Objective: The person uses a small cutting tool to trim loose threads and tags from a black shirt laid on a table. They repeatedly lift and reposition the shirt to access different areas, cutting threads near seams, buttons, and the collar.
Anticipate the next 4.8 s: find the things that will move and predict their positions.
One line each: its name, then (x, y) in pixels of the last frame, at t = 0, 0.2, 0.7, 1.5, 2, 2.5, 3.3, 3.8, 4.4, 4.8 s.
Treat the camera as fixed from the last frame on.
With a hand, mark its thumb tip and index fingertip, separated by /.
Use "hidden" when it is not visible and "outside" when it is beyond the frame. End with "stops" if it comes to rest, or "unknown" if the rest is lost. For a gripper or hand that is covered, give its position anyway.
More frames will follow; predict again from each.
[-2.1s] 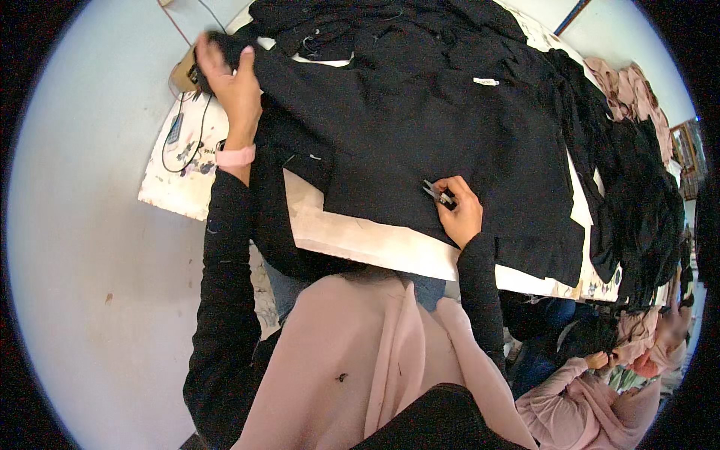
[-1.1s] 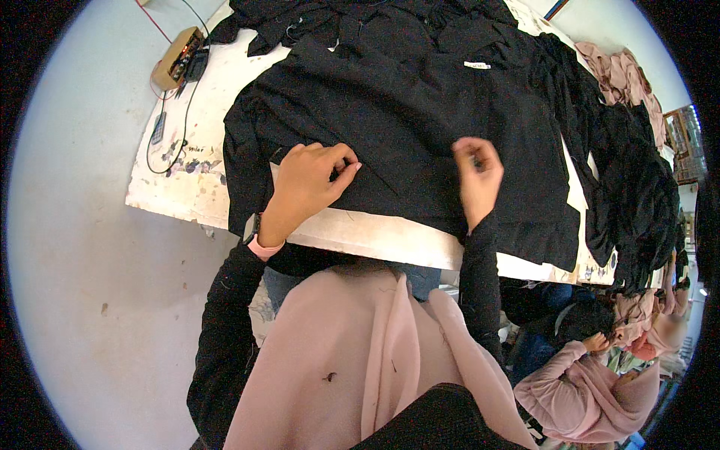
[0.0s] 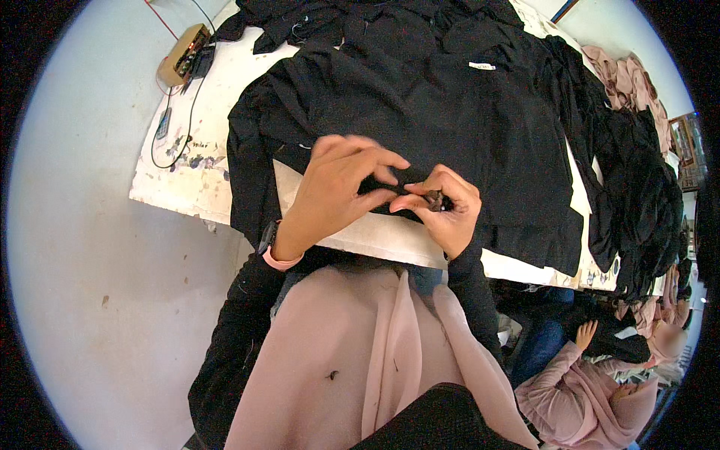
black thread snips: (436, 200) (472, 173) (473, 154) (449, 185) (455, 191) (446, 185) (450, 198) (459, 174) (458, 167) (458, 163)
left hand: (388, 190)/(396, 152) (404, 192)/(382, 139) (398, 174)/(372, 122) (402, 184)/(376, 124) (398, 184)/(376, 125) (402, 188)/(379, 125) (390, 183)/(402, 164) (384, 173)/(378, 158) (379, 217)/(403, 151) (382, 234)/(395, 152)
right hand: (404, 199)/(410, 190) (437, 155)/(444, 152) (447, 150)/(460, 144) (428, 178)/(441, 183) (431, 183)/(443, 187) (425, 184)/(444, 183) (424, 199)/(438, 200) (432, 164)/(439, 167) (416, 159)/(418, 144) (430, 149)/(436, 141)

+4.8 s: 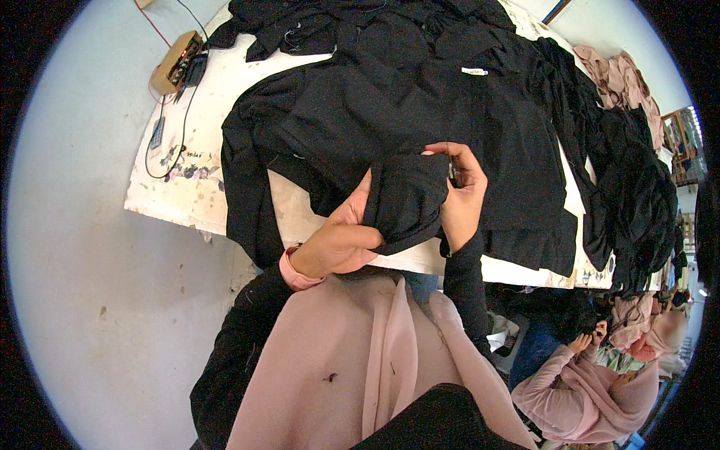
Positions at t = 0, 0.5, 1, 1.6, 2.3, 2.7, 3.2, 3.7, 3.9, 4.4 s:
black button-up shirt: (416, 133) (414, 140) (379, 153) (389, 147) (360, 140) (373, 142) (378, 144) (376, 145) (377, 145) (377, 139)
black thread snips: (452, 170) (549, 194) (548, 202) (577, 120) (416, 231) (414, 197) (423, 189) (440, 191) (438, 182) (425, 178)
left hand: (378, 243)/(389, 160) (202, 127)/(176, 120) (199, 123)/(195, 119) (257, 150)/(242, 111) (297, 103)/(288, 89) (363, 115)/(329, 89) (359, 119)/(335, 100) (335, 121)/(331, 112) (349, 137)/(342, 114) (359, 163)/(358, 126)
right hand: (425, 157)/(430, 149) (541, 180)/(559, 185) (544, 192)/(538, 196) (559, 121)/(573, 98) (403, 239)/(387, 217) (393, 197)/(403, 194) (398, 187)/(410, 191) (418, 200)/(433, 175) (417, 182)/(434, 165) (408, 176)/(427, 166)

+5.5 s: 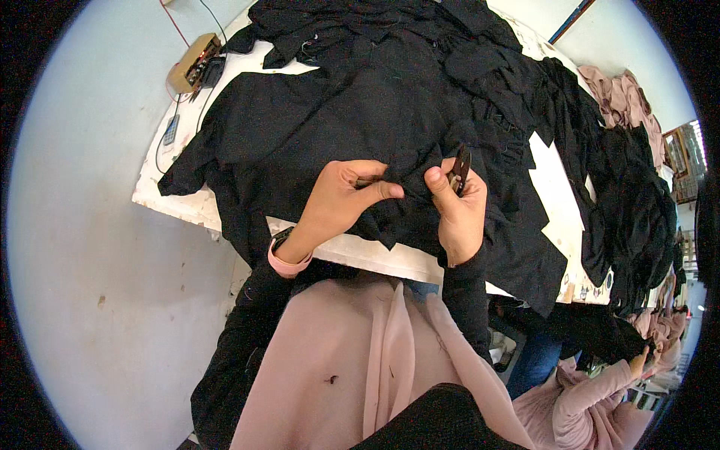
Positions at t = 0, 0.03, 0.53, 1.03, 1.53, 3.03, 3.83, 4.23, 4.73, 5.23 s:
black button-up shirt: (394, 144) (394, 144) (395, 136) (396, 137) (395, 139) (390, 138) (389, 156) (391, 156) (407, 159) (390, 162)
black thread snips: (459, 172) (461, 171) (473, 167) (451, 170) (424, 211) (432, 179) (603, 271) (470, 201) (444, 212) (445, 210)
left hand: (399, 195)/(391, 178) (394, 187)/(391, 173) (393, 154)/(405, 155) (403, 159)/(416, 165) (381, 153)/(387, 154) (379, 199)/(377, 135) (301, 168)/(306, 155) (379, 221)/(383, 200) (403, 178)/(401, 154) (372, 204)/(381, 190)
right hand: (425, 168)/(430, 174) (431, 166)/(434, 173) (440, 158)/(441, 161) (437, 172)/(453, 159) (412, 210)/(416, 168) (427, 189)/(439, 165) (593, 239)/(601, 236) (458, 198)/(463, 188) (440, 215)/(448, 199) (433, 211)/(439, 198)

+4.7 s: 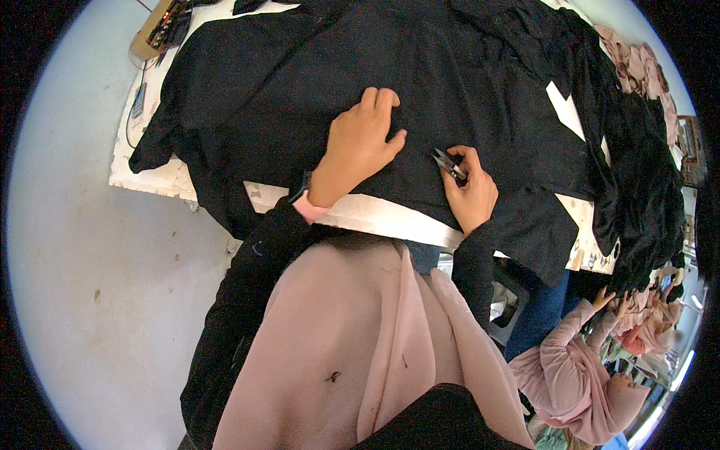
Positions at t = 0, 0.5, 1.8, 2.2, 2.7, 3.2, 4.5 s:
black button-up shirt: (407, 107) (386, 111) (386, 109) (387, 104) (384, 104) (384, 107) (386, 99)
black thread snips: (450, 166) (451, 165) (421, 129) (424, 107) (418, 107) (417, 87) (435, 60)
left hand: (403, 128)/(400, 100) (366, 160)/(376, 143) (370, 110)/(371, 94) (364, 107)/(365, 83) (351, 88)/(367, 80) (391, 71)/(389, 65) (404, 50)/(395, 18)
right hand: (445, 170)/(454, 153) (437, 166)/(444, 151) (412, 129)/(429, 127) (413, 104)/(430, 102) (410, 104)/(426, 102) (409, 87)/(425, 83) (422, 52)/(436, 55)

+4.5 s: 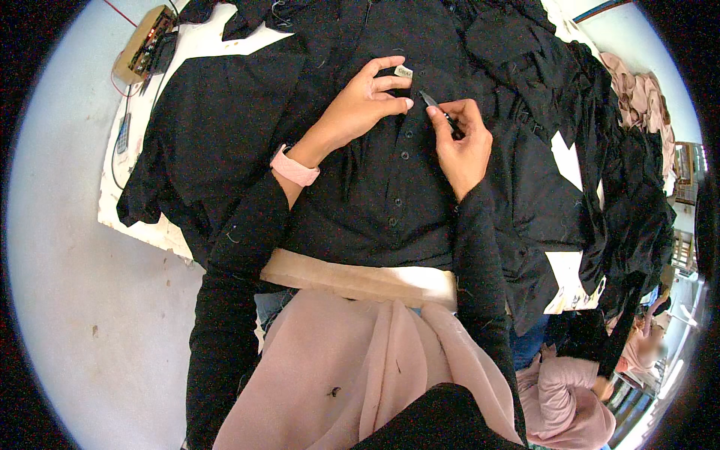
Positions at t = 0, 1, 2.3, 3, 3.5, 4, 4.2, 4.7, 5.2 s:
black button-up shirt: (388, 157) (401, 161) (433, 222) (423, 221) (401, 185) (382, 179) (382, 180) (377, 181) (369, 171)
black thread snips: (443, 115) (500, 138) (512, 217) (499, 193) (445, 226) (428, 230) (390, 227) (483, 227) (385, 254)
left hand: (411, 102)/(404, 59) (430, 102)/(420, 65) (446, 216)/(474, 174) (434, 216)/(460, 172) (365, 218)/(394, 203) (337, 254)/(353, 243) (344, 252)/(355, 240) (362, 245)/(352, 217) (332, 144)/(288, 99)
right hand: (431, 106)/(445, 107) (477, 117)/(482, 116) (498, 209)/(514, 198) (493, 179)/(510, 167) (425, 217)/(427, 220) (407, 223)/(409, 218) (385, 225)/(384, 214) (462, 207)/(461, 204) (383, 260)/(372, 244)

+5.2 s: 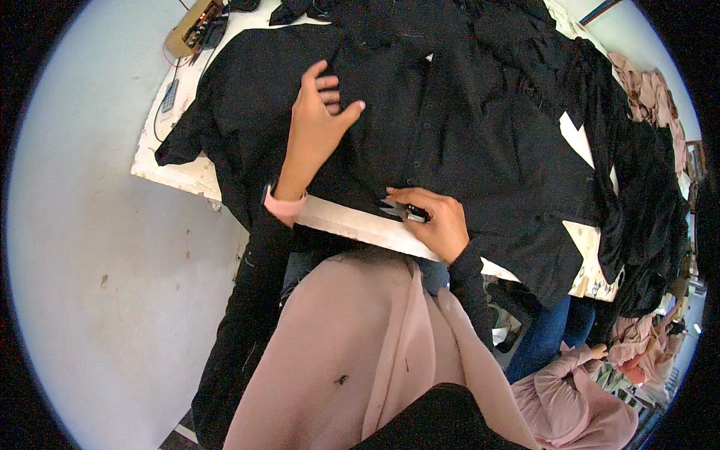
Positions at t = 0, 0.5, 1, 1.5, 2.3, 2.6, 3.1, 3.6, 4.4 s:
black button-up shirt: (394, 133) (409, 154) (404, 134) (406, 110) (406, 121) (404, 125) (404, 126) (403, 125) (395, 132)
black thread snips: (407, 210) (454, 161) (487, 128) (478, 137) (474, 177) (471, 180) (488, 170) (490, 174) (493, 206)
left hand: (362, 103)/(326, 67) (411, 135)/(398, 90) (413, 216)/(408, 198) (443, 173)/(430, 153) (395, 138)/(429, 154) (395, 143)/(428, 158) (389, 139)/(417, 165) (383, 146)/(413, 157) (421, 183)/(426, 194)
right hand: (405, 217)/(394, 199) (423, 165)/(434, 141) (464, 126)/(456, 120) (450, 136)/(443, 128) (460, 170)/(475, 161) (455, 172)/(469, 165) (469, 176)/(480, 159) (471, 182)/(479, 164) (452, 197)/(469, 176)

